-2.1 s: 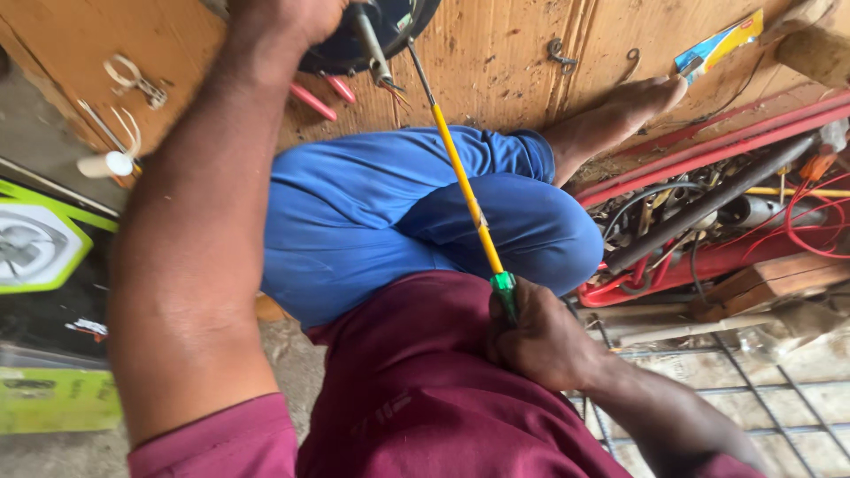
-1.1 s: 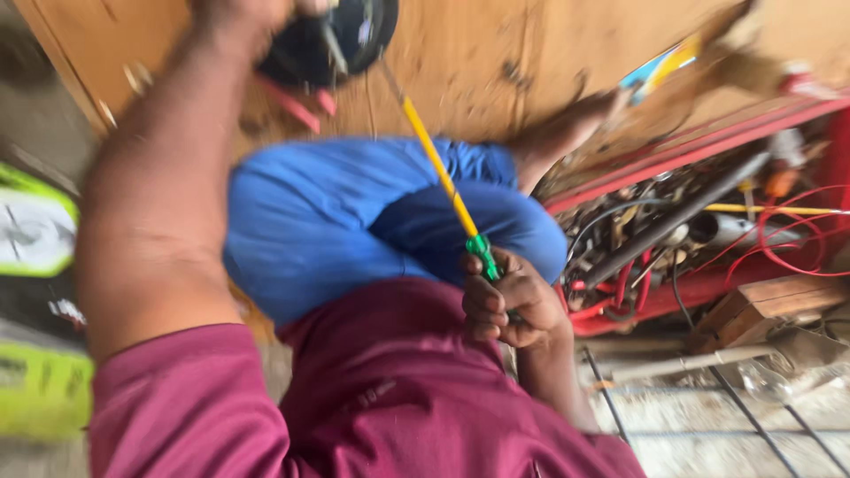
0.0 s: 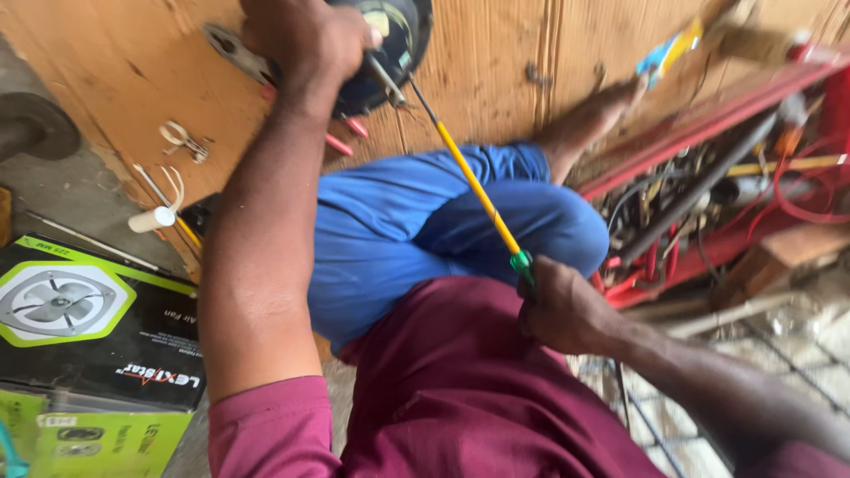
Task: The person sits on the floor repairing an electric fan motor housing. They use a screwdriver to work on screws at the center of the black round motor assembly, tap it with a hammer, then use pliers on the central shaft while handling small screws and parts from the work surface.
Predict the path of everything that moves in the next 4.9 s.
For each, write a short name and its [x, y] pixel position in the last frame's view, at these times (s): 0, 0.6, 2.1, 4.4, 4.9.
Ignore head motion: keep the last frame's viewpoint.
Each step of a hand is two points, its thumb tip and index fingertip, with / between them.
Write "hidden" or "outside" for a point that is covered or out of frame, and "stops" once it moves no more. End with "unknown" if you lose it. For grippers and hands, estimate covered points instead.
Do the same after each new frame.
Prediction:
black round fan motor housing: [372, 46] [374, 73] [369, 63] hidden hidden
long yellow screwdriver with green handle: [471, 182] [492, 185] [485, 180] [465, 204] [479, 189]
left hand: [361, 29]/[312, 9] [349, 52]/[305, 40] [334, 29]/[297, 29] unknown
right hand: [528, 310]/[531, 294] [566, 273]/[573, 272] [558, 266]/[563, 265] [526, 356]/[514, 316] [545, 330]/[528, 286]

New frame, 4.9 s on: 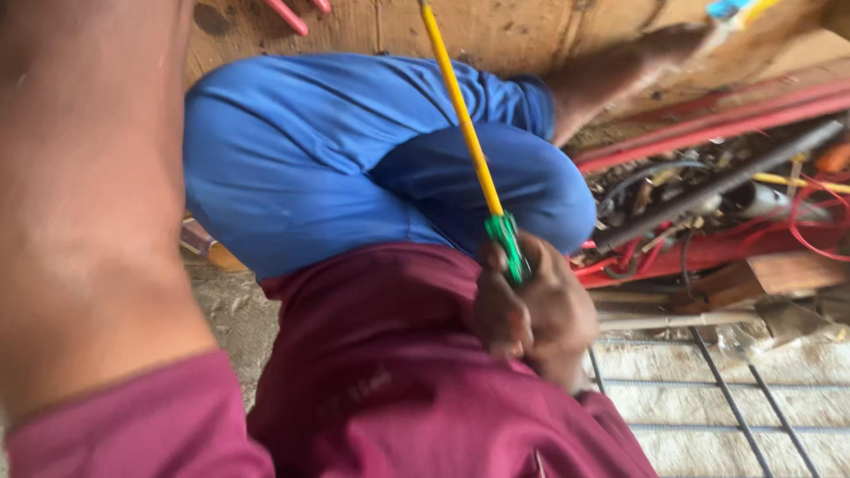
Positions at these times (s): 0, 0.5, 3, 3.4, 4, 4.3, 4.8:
long yellow screwdriver with green handle: [467, 130] [501, 101] [466, 118] [574, 33] [677, 80] [676, 88] [530, 95]
right hand: [496, 315]/[492, 263] [544, 212]/[560, 180] [496, 328]/[500, 254] [507, 225]/[514, 181] [538, 219]/[557, 192] [539, 211]/[557, 181] [538, 213]/[554, 180]

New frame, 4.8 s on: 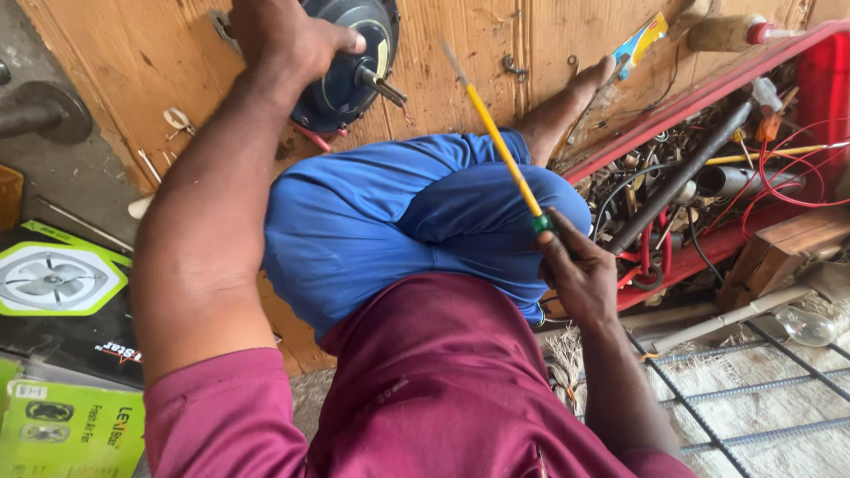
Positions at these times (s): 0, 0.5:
long yellow screwdriver with green handle: [505, 153] [466, 167]
left hand: [356, 50]/[313, 15] [355, 18]/[316, 13]
right hand: [544, 239]/[549, 213] [519, 241]/[520, 220]

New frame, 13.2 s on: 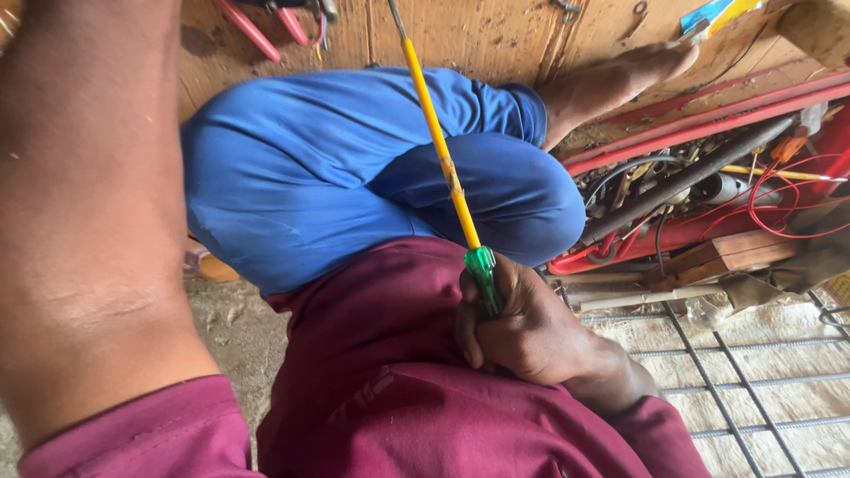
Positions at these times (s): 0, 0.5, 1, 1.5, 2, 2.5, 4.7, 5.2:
long yellow screwdriver with green handle: [442, 153] [447, 152] [473, 108] [624, 62] [627, 78] [520, 74] [458, 114] [438, 144]
right hand: [480, 346]/[468, 296] [484, 351]/[480, 291] [497, 259]/[492, 223] [522, 226]/[538, 193] [516, 224]/[534, 190] [525, 202]/[528, 170] [488, 237]/[494, 234] [464, 305]/[469, 283]

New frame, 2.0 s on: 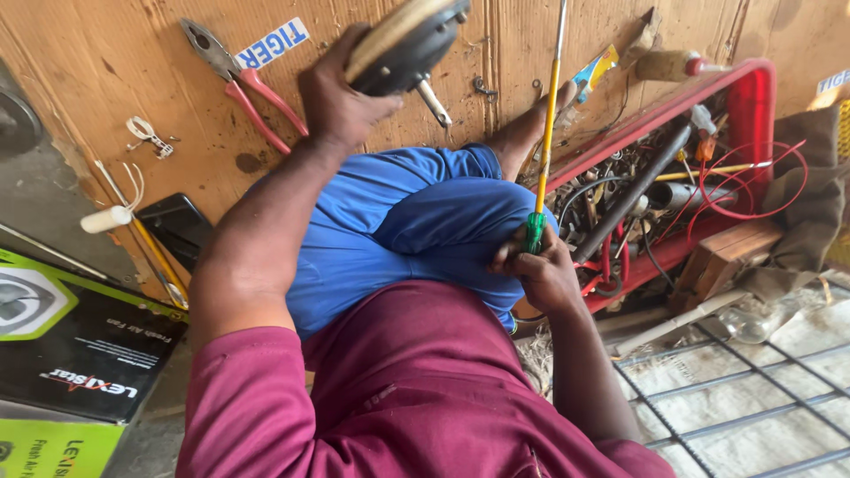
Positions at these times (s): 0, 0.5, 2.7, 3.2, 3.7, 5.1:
black round fan motor housing: [408, 46] [331, 75] hidden hidden [313, 90] [321, 74]
long yellow screwdriver with green handle: [549, 130] [473, 147] [437, 188] [425, 203] [435, 172] [444, 177]
left hand: [399, 96]/[371, 35] [338, 104]/[297, 27] unknown
right hand: [512, 263]/[516, 232] [509, 238]/[506, 218] [491, 281]/[495, 279] [480, 331]/[480, 310] [508, 289]/[484, 261] [489, 251]/[497, 216]

